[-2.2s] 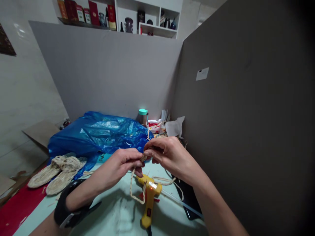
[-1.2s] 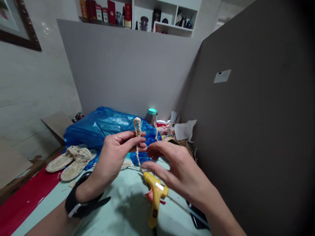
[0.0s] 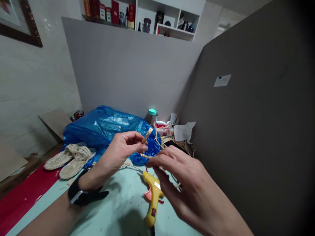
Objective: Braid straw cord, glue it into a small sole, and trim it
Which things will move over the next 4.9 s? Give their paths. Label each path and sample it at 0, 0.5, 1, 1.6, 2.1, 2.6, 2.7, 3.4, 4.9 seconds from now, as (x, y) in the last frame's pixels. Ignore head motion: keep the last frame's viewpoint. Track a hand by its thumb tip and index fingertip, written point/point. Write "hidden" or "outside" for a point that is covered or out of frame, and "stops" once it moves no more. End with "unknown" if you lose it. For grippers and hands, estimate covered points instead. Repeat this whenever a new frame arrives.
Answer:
short braided straw cord: (145, 143) (154, 164) (152, 158) (156, 158) (154, 157) (140, 146) (139, 145) (158, 152) (160, 146)
left hand: (151, 147)/(148, 145) (151, 175)/(152, 173) (154, 178)/(153, 170) (158, 175)/(155, 171) (158, 176)/(156, 171) (146, 136)/(142, 137) (144, 135)/(141, 137) (163, 161)/(160, 162) (165, 156)/(153, 159)
right hand: (161, 172)/(149, 172) (165, 150)/(163, 154) (168, 146)/(160, 145) (172, 142)/(165, 145) (168, 146)/(163, 146) (165, 170)/(166, 179) (167, 165)/(167, 174) (181, 139)/(178, 142) (163, 149)/(156, 141)

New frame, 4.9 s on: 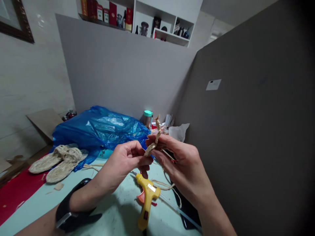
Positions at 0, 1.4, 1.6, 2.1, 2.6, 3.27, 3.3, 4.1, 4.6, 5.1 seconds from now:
short braided straw cord: (152, 146) (151, 153) (154, 152) (152, 155) (154, 152) (154, 154) (154, 154) (154, 153) (152, 146) (152, 145)
left hand: (157, 157)/(145, 159) (155, 160)/(151, 160) (148, 148)/(154, 154) (151, 149)/(154, 158) (157, 157)/(158, 158) (155, 156)/(153, 151) (155, 156)/(154, 153) (157, 158)/(154, 170) (149, 152)/(148, 165) (149, 150)/(148, 163)
right hand: (155, 149)/(148, 141) (165, 146)/(153, 139) (167, 142)/(156, 137) (163, 145)/(153, 142) (163, 144)/(152, 141) (160, 146)/(156, 145) (161, 146)/(156, 145) (157, 145)/(153, 144) (160, 144)/(157, 137) (158, 141)/(159, 130)

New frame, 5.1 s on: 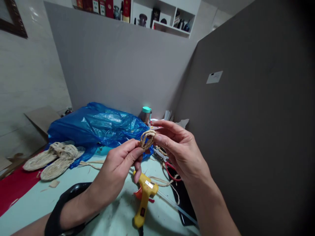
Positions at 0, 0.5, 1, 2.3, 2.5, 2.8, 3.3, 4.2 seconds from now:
short braided straw cord: (147, 140) (149, 147) (151, 145) (146, 148) (145, 154) (146, 151) (139, 158) (137, 148)
left hand: (144, 146)/(142, 159) (145, 151)/(140, 167) (144, 154)/(148, 166) (143, 153)/(144, 162) (141, 148)/(147, 149) (137, 154)/(144, 151) (136, 149)/(140, 145) (133, 143)/(132, 146)
right hand: (153, 136)/(154, 124) (154, 150)/(145, 137) (154, 142)/(151, 136) (156, 143)/(150, 139) (154, 145)/(144, 140) (151, 146)/(142, 140) (145, 150)/(138, 149) (139, 151)/(137, 152)

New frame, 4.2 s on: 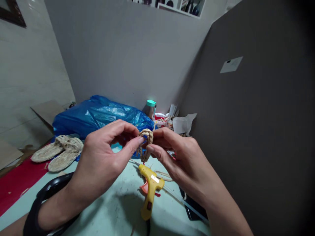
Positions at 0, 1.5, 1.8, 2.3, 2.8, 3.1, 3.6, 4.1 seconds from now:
short braided straw cord: (146, 143) (145, 142) (145, 142) (142, 141) (143, 147) (133, 140) (79, 171) (72, 169)
left hand: (141, 137)/(140, 141) (143, 127)/(142, 129) (139, 123)/(140, 127) (132, 127)/(135, 127) (142, 139)/(144, 141) (130, 123)/(131, 127) (119, 112)/(115, 112) (118, 107)/(116, 109)
right hand: (149, 146)/(146, 147) (144, 155)/(144, 158) (147, 155)/(144, 155) (156, 137)/(152, 140) (149, 135)/(144, 133) (151, 131)/(148, 131) outside (149, 192)/(156, 201)

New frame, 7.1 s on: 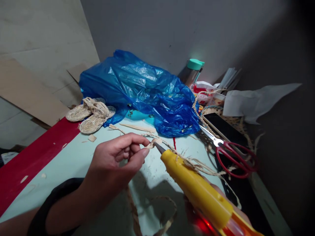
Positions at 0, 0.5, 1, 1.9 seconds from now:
short braided straw cord: (134, 213) (136, 215) (129, 219) outside
yellow hot glue gun: hidden hidden (231, 188) (212, 176)
left hand: (150, 150)/(151, 148) (151, 149)/(150, 148) (157, 155)/(155, 158) (173, 192)/(165, 194)

